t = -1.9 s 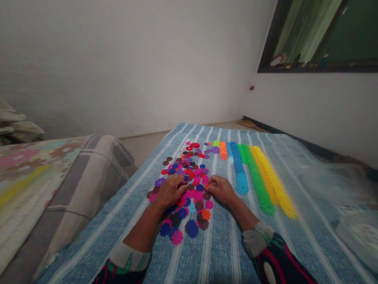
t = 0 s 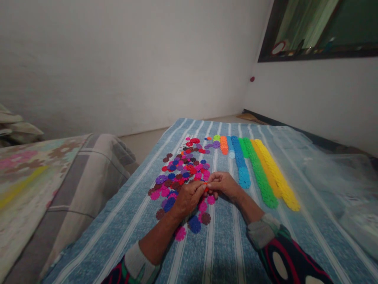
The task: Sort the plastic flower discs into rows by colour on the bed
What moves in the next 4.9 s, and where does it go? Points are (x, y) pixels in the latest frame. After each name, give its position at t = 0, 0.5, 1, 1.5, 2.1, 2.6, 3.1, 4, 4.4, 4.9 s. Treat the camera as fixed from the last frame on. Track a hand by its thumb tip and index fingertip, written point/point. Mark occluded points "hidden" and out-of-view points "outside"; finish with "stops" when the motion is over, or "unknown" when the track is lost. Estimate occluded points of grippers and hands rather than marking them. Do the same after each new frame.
orange flower disc: (207, 188) (206, 189) (206, 178) (224, 151) stops
orange flower disc: (206, 189) (205, 191) (206, 179) (224, 152) (224, 152) hidden hidden hidden hidden hidden
left hand: (206, 186)/(208, 195) (205, 185)/(206, 192) (197, 180)/(198, 183) (196, 182)/(197, 186) (195, 182)/(196, 186) (178, 174)/(179, 177) (180, 175)/(181, 179) (196, 180)/(196, 182) (204, 186)/(203, 183) (201, 180)/(203, 183)
right hand: (206, 186)/(208, 185) (205, 187)/(207, 186) (207, 176)/(210, 179) (227, 152)/(226, 152) (226, 151)/(225, 150) (209, 184)/(209, 185) (213, 192)/(210, 194) stops

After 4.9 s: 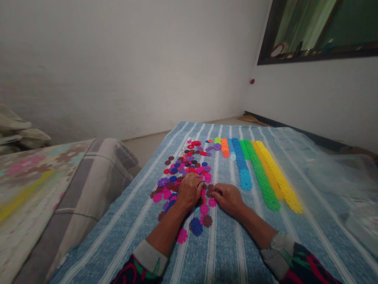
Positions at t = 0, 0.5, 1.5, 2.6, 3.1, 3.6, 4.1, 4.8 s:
dark blue flower disc: (204, 186) (212, 187) (210, 190) (211, 186) (211, 185) (232, 155) (232, 158) hidden
dark blue flower disc: hidden (187, 177) (187, 178) (210, 187) (211, 186) (232, 155) (232, 158) hidden
left hand: (202, 182)/(205, 185) (211, 189)/(211, 195) (187, 180)/(188, 177) (209, 190)/(211, 191) (209, 188)/(213, 190) (202, 185)/(205, 188) (194, 181)/(197, 183) (166, 172)/(169, 174)
right hand: (214, 193)/(211, 196) (214, 191)/(210, 189) (214, 191)/(211, 193) (213, 191)/(209, 189) (213, 188)/(211, 190) (234, 156)/(232, 156) (234, 157)/(232, 155) (222, 165)/(220, 163)

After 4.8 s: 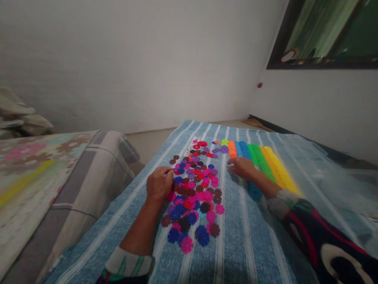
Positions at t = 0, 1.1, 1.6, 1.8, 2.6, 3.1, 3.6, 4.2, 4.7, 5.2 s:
dark blue flower disc: hidden hidden hidden (183, 171) (188, 174) (201, 179) (214, 188) (218, 187) (220, 187) (242, 162)
left hand: (171, 171)/(174, 173) (178, 178)/(178, 180) (183, 171)/(183, 173) (182, 171)/(181, 172) (185, 174)/(183, 172) (198, 177)/(191, 174) (211, 187)/(206, 182) (212, 189)/(210, 187) (208, 188)/(207, 186) (188, 176)/(188, 177)
right hand: (230, 168)/(228, 166) (220, 194)/(216, 197) (219, 193)/(216, 196) (219, 192)/(216, 195) (219, 193)/(216, 196) (218, 191)/(214, 196) (214, 191)/(211, 188) (216, 191)/(214, 188) (218, 188)/(219, 188) (247, 162)/(243, 161)

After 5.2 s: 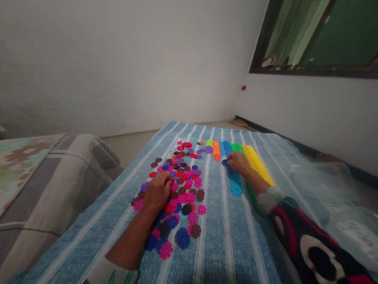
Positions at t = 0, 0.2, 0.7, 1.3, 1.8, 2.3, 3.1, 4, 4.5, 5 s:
dark blue flower disc: (182, 237) (182, 237) (182, 237) (182, 237) (182, 237) (184, 242) (186, 234) (185, 231) (186, 226) (187, 213)
left hand: (170, 181)/(171, 182) (168, 181)/(169, 182) (164, 181)/(166, 183) (160, 183)/(164, 183) (158, 183)/(162, 184) (161, 184)/(163, 186) (163, 183)/(163, 187) (180, 226)/(178, 224) (180, 233)/(176, 232) (184, 220)/(178, 222)
right hand: (229, 162)/(227, 161) (229, 163)/(226, 163) (229, 161)/(227, 160) (192, 219)/(190, 221) (189, 246)/(187, 243) (190, 245)/(185, 239) (187, 236)/(191, 229) (187, 232)/(190, 226) (188, 231)/(189, 225) (189, 223)/(189, 221)

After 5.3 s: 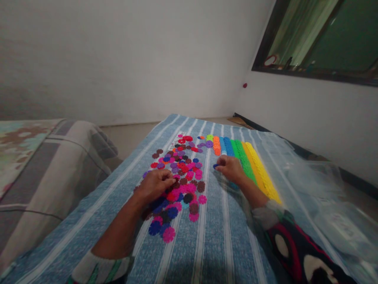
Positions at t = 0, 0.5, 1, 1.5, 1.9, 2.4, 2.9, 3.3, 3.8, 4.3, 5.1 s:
dark blue flower disc: (216, 166) (224, 159) stops
dark blue flower disc: (155, 228) (155, 228) (155, 228) (155, 228) (155, 228) (155, 228) (155, 228) (152, 236) (150, 233) (161, 218) (175, 199)
left hand: (176, 181)/(170, 187) (170, 178)/(166, 185) (169, 178)/(165, 184) (167, 176)/(166, 180) (166, 176)/(166, 175) (162, 189)/(158, 193) (160, 208)/(155, 206) (165, 207)/(163, 202) (167, 202)/(164, 199) (167, 186)/(162, 188) (163, 204)/(159, 201)
right hand: (217, 169)/(216, 169) (226, 159)/(223, 157) (228, 156)/(226, 154) (201, 192)/(198, 195) (197, 198)/(197, 204) (173, 220)/(173, 215) (177, 216)/(178, 214) (156, 240)/(157, 239) (155, 237)/(152, 232) (171, 195)/(171, 196) (179, 200)/(181, 201)

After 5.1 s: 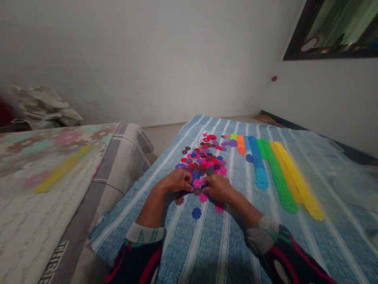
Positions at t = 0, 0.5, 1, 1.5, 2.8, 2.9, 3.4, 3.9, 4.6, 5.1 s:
dark blue flower disc: (203, 187) (203, 185) (202, 186) (248, 156) stops
dark blue flower disc: (196, 213) (196, 213) (196, 213) (196, 213) (196, 212) (195, 212) (221, 180) (220, 191) (219, 189) (220, 188)
dark blue flower disc: hidden (193, 190) (196, 183) (196, 179) (196, 173) (196, 173) (194, 175) (194, 175) hidden hidden
light blue flower disc: hidden hidden hidden (211, 194) (211, 194) (211, 194) (211, 194) (211, 194) (211, 192) (217, 175)
left hand: (192, 191)/(189, 188) (189, 193)/(188, 190) (197, 184)/(189, 184) (196, 180)/(188, 180) (195, 176)/(188, 178) (195, 176)/(188, 178) (194, 175)/(189, 178) (194, 172)/(190, 174) (206, 194)/(204, 192) (217, 174)/(213, 178)
right hand: (205, 189)/(207, 190) (206, 188)/(205, 181) (204, 188)/(205, 187) (250, 157)/(249, 156) (197, 214)/(200, 211) (193, 218)/(197, 215) (220, 185)/(224, 186) (219, 193)/(222, 193) (219, 190)/(221, 190) (219, 185)/(216, 181)

